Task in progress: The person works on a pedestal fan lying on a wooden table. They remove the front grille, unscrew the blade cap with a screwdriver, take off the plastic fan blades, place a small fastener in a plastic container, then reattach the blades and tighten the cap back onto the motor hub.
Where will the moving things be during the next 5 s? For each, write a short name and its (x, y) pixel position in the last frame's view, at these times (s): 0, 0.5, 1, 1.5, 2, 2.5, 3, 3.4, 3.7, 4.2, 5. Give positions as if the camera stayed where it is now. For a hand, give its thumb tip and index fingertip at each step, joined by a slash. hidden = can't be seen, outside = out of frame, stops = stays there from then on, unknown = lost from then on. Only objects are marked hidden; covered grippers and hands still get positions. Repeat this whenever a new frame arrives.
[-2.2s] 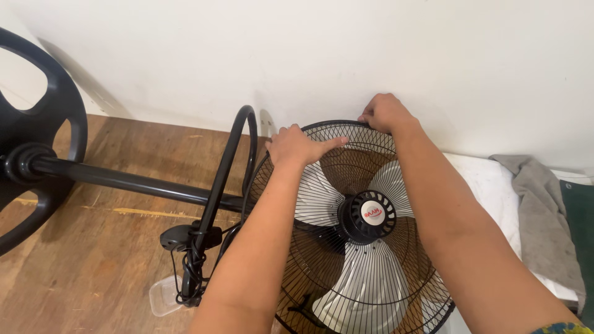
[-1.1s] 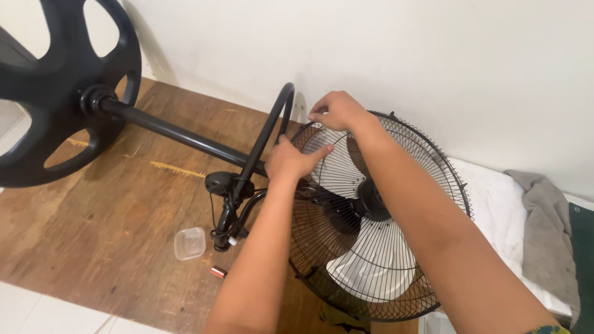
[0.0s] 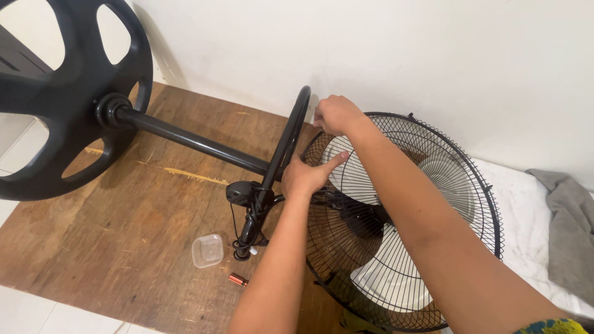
black wire front fan grille: (401, 218) (401, 210) (407, 206) (399, 211) (383, 200) (377, 198) (376, 198) (376, 198) (379, 198) stops
left hand: (348, 158)/(293, 154) (350, 155)/(297, 153) (322, 194)/(311, 201) (339, 213)/(305, 200) (312, 212)/(318, 211) (345, 254)/(345, 247) (346, 249)/(340, 243) (342, 249)/(337, 243) (340, 244)/(338, 242) (310, 191)/(284, 182) (318, 172)/(286, 167)
right hand: (320, 123)/(319, 122) (335, 138)/(336, 120) (350, 187)/(353, 155) (392, 211)/(404, 192) (436, 298)/(445, 299) (381, 302)/(365, 304) (369, 298)/(351, 300) (369, 306)/(357, 298) (437, 304)/(416, 284) (491, 264)/(481, 257) (463, 231)/(467, 238)

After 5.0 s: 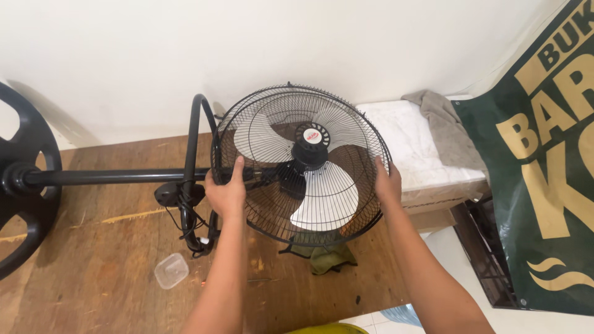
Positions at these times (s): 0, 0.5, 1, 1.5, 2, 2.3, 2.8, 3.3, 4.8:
black wire front fan grille: (306, 160) (298, 162) (296, 149) (335, 142) (435, 96) (476, 71) (481, 55) (475, 52) (470, 59)
left hand: (242, 159)/(217, 169) (236, 167)/(211, 177) (230, 157)/(215, 166) (276, 145)/(246, 146) (376, 127)/(333, 123) (415, 113)/(373, 105) (425, 104)/(395, 100) (438, 99)/(395, 107) (393, 152)/(373, 147)
right hand: (378, 156)/(390, 162) (363, 155)/(382, 157) (373, 141)/(390, 146) (415, 139)/(431, 143) (522, 120)/(539, 123) (560, 97)/(582, 100) (528, 88)/outside (519, 84)/(582, 34) (391, 142)/(399, 134)

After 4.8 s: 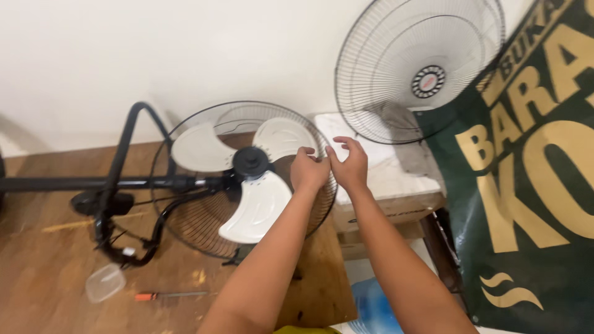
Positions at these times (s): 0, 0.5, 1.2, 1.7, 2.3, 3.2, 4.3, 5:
orange-handled screwdriver: (165, 296) (165, 296) (150, 294) (148, 288) (152, 240) (243, 161) (253, 162) (259, 161)
left hand: (328, 158)/(312, 153) (200, 216)/(196, 217) (137, 284)/(135, 273) (140, 285)/(134, 292) (158, 245)/(158, 241) (240, 157)/(236, 152) (254, 155)/(242, 152) (251, 139)/(253, 138)
right hand: (326, 149)/(336, 140) (198, 188)/(202, 185) (158, 300)/(168, 282) (166, 284)/(170, 280) (219, 236)/(220, 238) (264, 185)/(271, 175) stops

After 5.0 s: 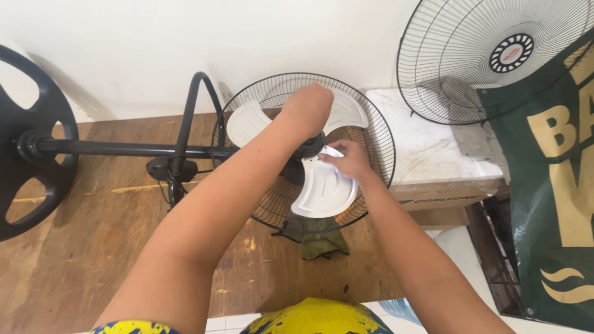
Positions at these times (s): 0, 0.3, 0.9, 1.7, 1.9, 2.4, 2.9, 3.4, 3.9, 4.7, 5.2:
orange-handled screwdriver: (324, 134) (327, 134) (324, 135) (321, 136) (320, 136) (317, 135) (314, 133) (271, 158) (272, 189) (286, 187) (266, 182)
small metal screw: hidden hidden hidden hidden hidden hidden (323, 146) (324, 144) (314, 160) (298, 187) (235, 199)
left hand: (317, 110)/(318, 110) (341, 109)/(322, 110) (327, 112)/(323, 111) (334, 108)/(314, 114) (334, 103)/(322, 93) (329, 116)/(319, 108) (318, 108)/(299, 115) (262, 157)/(265, 160) (259, 190)/(267, 185) (286, 189)/(276, 173) (234, 209)/(229, 201)
right hand: (319, 157)/(326, 149) (319, 156)/(325, 150) (317, 155)/(325, 150) (317, 159)/(324, 154) (316, 158)/(326, 153) (316, 159)/(327, 146) (323, 150)/(327, 147) (326, 146)/(326, 145) (325, 147)/(328, 153) (300, 187)/(302, 183) (238, 204)/(238, 199)

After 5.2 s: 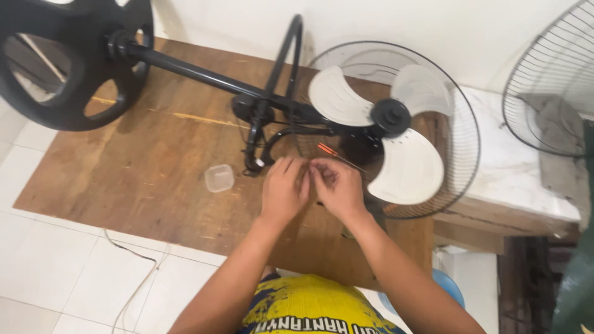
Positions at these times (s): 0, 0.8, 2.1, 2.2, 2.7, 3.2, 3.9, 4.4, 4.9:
orange-handled screwdriver: (334, 154) (334, 154) (334, 154) (334, 154) (339, 162) (352, 155) (392, 127) stops
left hand: (307, 174)/(305, 165) (219, 186)/(211, 157) (281, 204)/(274, 197) (296, 194)/(290, 186) (331, 160)/(340, 154) (344, 155)/(342, 150) (393, 115)/(390, 107) (396, 113)/(396, 106) (398, 113)/(396, 106)
right hand: (312, 170)/(311, 165) (215, 174)/(211, 172) (283, 198)/(286, 204) (305, 187)/(303, 194) (393, 151)/(416, 131) (386, 152)/(403, 119) (383, 154)/(401, 120) stops

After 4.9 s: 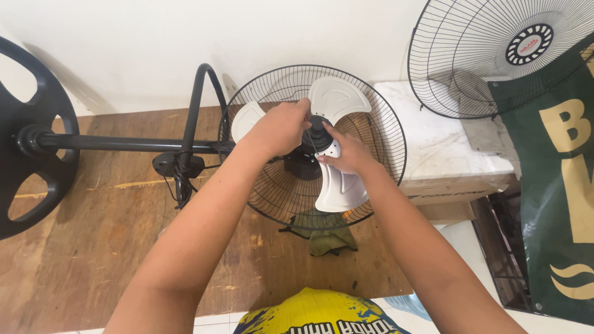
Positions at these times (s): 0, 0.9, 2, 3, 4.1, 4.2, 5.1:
orange-handled screwdriver: (309, 135) (307, 136) (296, 116) (302, 119) (281, 130) (285, 130) hidden
left hand: (307, 123)/(304, 117) (303, 123)/(299, 118) (308, 140)/(291, 117) (311, 151)/(290, 127) (286, 128)/(280, 127) (291, 129)/(285, 128) (302, 135)/(297, 130)
right hand: (319, 162)/(327, 124) (319, 162)/(331, 136) (334, 126)/(337, 108) (333, 128)/(336, 113) (311, 164)/(328, 126) (315, 164)/(327, 125) (319, 167)/(327, 126)

